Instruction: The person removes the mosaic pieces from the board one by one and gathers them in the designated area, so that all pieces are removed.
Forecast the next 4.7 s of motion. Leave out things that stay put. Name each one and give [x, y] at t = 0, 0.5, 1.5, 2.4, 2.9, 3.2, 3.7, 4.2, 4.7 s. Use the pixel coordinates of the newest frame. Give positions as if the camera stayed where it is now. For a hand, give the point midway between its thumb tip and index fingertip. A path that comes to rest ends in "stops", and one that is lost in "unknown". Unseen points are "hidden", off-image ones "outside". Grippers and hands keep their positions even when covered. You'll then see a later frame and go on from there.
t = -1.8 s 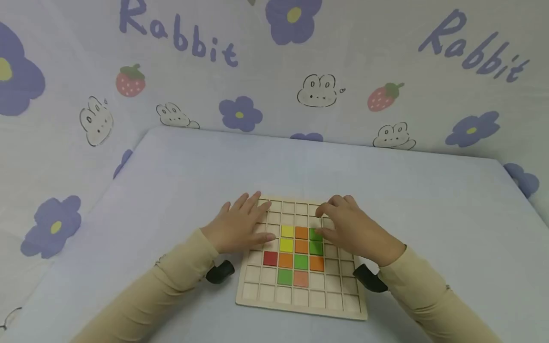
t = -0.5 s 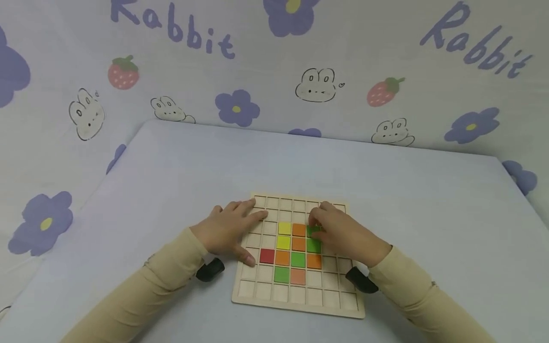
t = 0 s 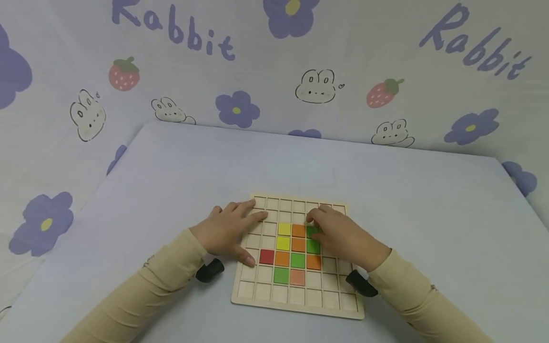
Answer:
green square tile: [312, 232] [312, 231] [332, 221] [369, 225] stops
right hand: [311, 226] [308, 228] [328, 216] [366, 215] [365, 221] [364, 223] [340, 220] [311, 239] [309, 239]

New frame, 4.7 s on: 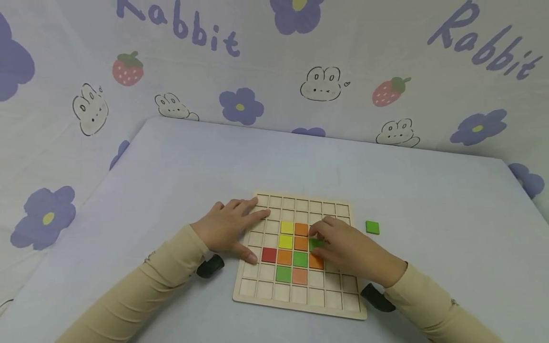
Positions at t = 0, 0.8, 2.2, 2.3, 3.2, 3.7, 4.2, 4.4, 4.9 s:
green square tile: [317, 245] [319, 244] [394, 225] stops
right hand: [312, 239] [316, 242] [386, 220] [388, 220] [382, 222] [347, 229] [311, 251] stops

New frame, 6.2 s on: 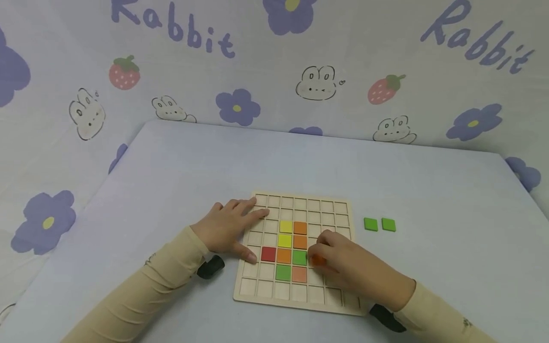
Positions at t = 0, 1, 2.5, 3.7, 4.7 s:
orange square tile: [318, 259] [405, 226] hidden [406, 226] [406, 226]
right hand: [313, 256] [392, 226] [358, 218] [298, 224] [298, 224]

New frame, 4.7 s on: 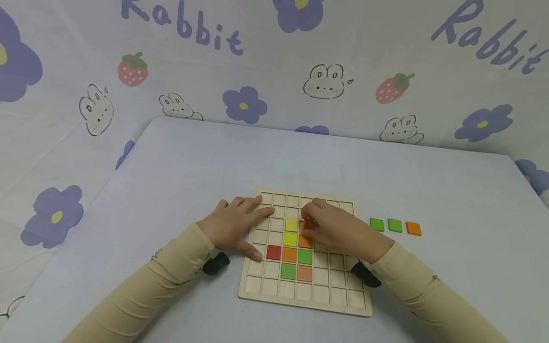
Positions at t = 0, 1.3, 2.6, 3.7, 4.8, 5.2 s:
orange square tile: [310, 224] [380, 239] hidden [383, 239] stops
orange square tile: [305, 242] [305, 242] [305, 242] [306, 236] [311, 236] [334, 229]
right hand: [304, 222] [372, 235] [334, 234] [303, 233] [305, 233] [326, 228]

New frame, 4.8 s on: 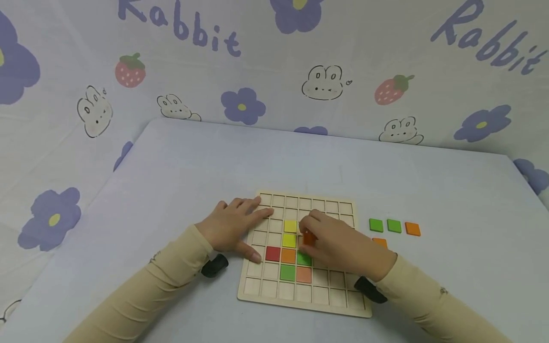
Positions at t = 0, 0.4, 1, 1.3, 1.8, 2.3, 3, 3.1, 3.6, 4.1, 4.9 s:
orange square tile: [309, 238] [331, 232] [394, 235] [403, 241] [402, 241] stops
right hand: [303, 235] [324, 230] [378, 235] [387, 240] [387, 241] [369, 233] [303, 223] [298, 222] [289, 223] [289, 222] [298, 222]

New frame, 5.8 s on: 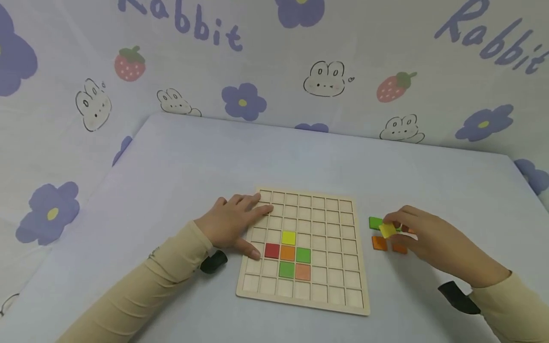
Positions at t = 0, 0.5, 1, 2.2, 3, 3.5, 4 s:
yellow square tile: [388, 230] [418, 243] [418, 247] stops
yellow square tile: [288, 238] [288, 238] [288, 238] [288, 238] [287, 235] [289, 236] [299, 230]
right hand: [382, 230] [407, 240] [406, 244] [304, 229] [284, 232] [285, 233] [294, 227]

